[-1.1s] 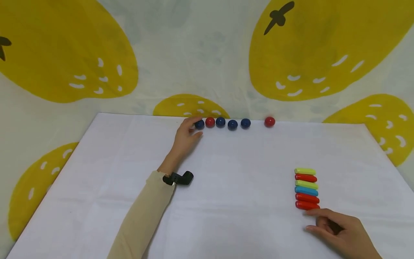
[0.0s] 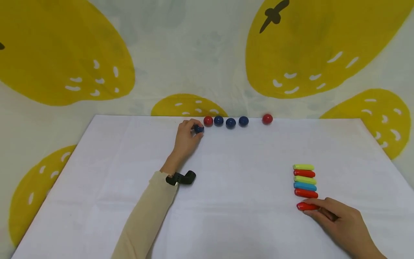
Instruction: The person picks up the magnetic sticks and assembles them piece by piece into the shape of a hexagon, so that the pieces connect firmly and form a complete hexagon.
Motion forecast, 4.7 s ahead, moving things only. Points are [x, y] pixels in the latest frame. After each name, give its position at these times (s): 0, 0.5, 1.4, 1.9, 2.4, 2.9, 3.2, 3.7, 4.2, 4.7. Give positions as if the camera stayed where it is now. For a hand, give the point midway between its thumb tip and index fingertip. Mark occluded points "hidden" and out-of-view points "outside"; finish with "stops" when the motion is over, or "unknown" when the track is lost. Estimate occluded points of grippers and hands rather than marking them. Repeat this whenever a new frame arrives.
blue magnetic ball: [198, 129] [201, 130] [220, 173] [220, 174] [215, 177] [205, 176] stops
red magnetic stick: [307, 206] [292, 195] [239, 174] [236, 175] [231, 174] [215, 164] stops
left hand: [205, 130] [208, 132] [227, 174] [228, 176] [227, 176] [221, 166] stops
right hand: [312, 212] [295, 197] [239, 174] [236, 176] [237, 173] [232, 151] [238, 127] [235, 121] [245, 121] [248, 124]

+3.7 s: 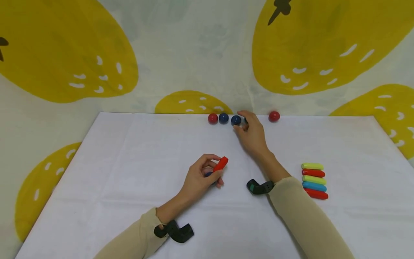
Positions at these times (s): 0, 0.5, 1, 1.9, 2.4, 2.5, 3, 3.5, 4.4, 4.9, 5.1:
blue magnetic ball: [210, 176] [210, 177] [209, 178] [214, 189] [210, 197] [209, 198] [210, 199] [214, 204] stops
red magnetic stick: [221, 165] [221, 166] [220, 166] [224, 175] [218, 183] [217, 184] [217, 184] [219, 187] stops
blue magnetic ball: [246, 120] [250, 120] [251, 126] [234, 162] [225, 167] [225, 168] [223, 167] [223, 170] stops
yellow-green magnetic stick: [312, 166] [312, 166] [312, 166] [312, 166] [312, 166] [312, 166] [312, 166] [312, 166] [310, 165] [304, 158] [290, 156]
right hand: [241, 118] [251, 118] [254, 121] [238, 159] [235, 162] [238, 162] [296, 160] [323, 161] [318, 164] [310, 156] [295, 155]

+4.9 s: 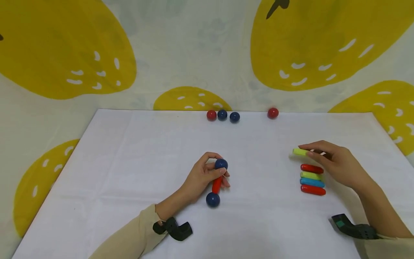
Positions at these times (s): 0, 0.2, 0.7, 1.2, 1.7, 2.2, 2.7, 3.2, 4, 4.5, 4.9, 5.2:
blue magnetic ball: [213, 200] [213, 202] [214, 203] [214, 202] [213, 209] stops
red magnetic stick: [217, 183] [218, 185] [217, 186] [217, 185] [213, 190] [211, 190] stops
blue magnetic ball: [221, 165] [222, 167] [220, 167] [220, 167] [212, 169] stops
yellow-green magnetic stick: [303, 153] [288, 151] [255, 155] [236, 162] [228, 165] [224, 163] stops
red magnetic ball: [273, 113] [273, 113] [273, 113] [273, 113] [273, 113] [273, 113] [273, 113] [272, 113] [263, 118] [253, 136] [241, 154] [239, 156]
right hand: [309, 152] [294, 151] [260, 153] [240, 161] [232, 163] [240, 151] [272, 109] [274, 110] [266, 117] [257, 134] [245, 153] [243, 156]

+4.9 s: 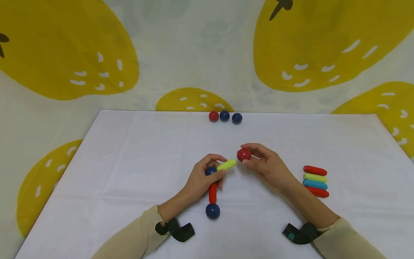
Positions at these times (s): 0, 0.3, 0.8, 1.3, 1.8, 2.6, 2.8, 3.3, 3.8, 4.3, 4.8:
blue magnetic ball: [213, 211] [213, 211] [230, 223] [247, 226] [249, 225] [252, 223] stops
red magnetic stick: [213, 192] [212, 191] [222, 204] [234, 211] stops
blue magnetic ball: [211, 171] [211, 171] [215, 186] [220, 196] stops
yellow-green magnetic stick: [226, 165] [226, 165] [227, 173] [225, 180] stops
red magnetic ball: [244, 155] [241, 157] [238, 159] [230, 163] stops
red magnetic stick: [315, 170] [315, 170] [315, 170] [315, 170] [315, 170] [315, 170] [316, 169] [315, 167] [316, 164] [303, 153] [270, 146]
right hand: [248, 154] [245, 157] [244, 160] [240, 164] [262, 160] [322, 162] [323, 166] [323, 168] [323, 166] [307, 154] [273, 145]

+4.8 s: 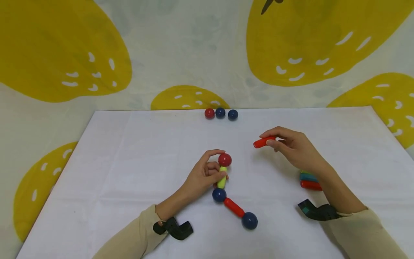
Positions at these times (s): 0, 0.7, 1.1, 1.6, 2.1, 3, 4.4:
blue magnetic ball: [250, 221] [250, 221] [250, 221] [254, 217] [257, 216] [257, 209] [254, 207]
yellow-green magnetic stick: [222, 177] [222, 178] [222, 177] [222, 178] [218, 183] [216, 182] [211, 183]
red magnetic ball: [224, 160] [224, 161] [224, 160] [222, 160] [214, 165] [211, 165] [203, 165]
red magnetic stick: [264, 142] [237, 144] [234, 145] [229, 145] [219, 150] [219, 151] [212, 152]
left hand: [229, 163] [228, 163] [228, 163] [227, 163] [223, 160] [223, 158] [219, 157]
right hand: [269, 141] [243, 142] [239, 142] [235, 138] [227, 142] [231, 147] [257, 117]

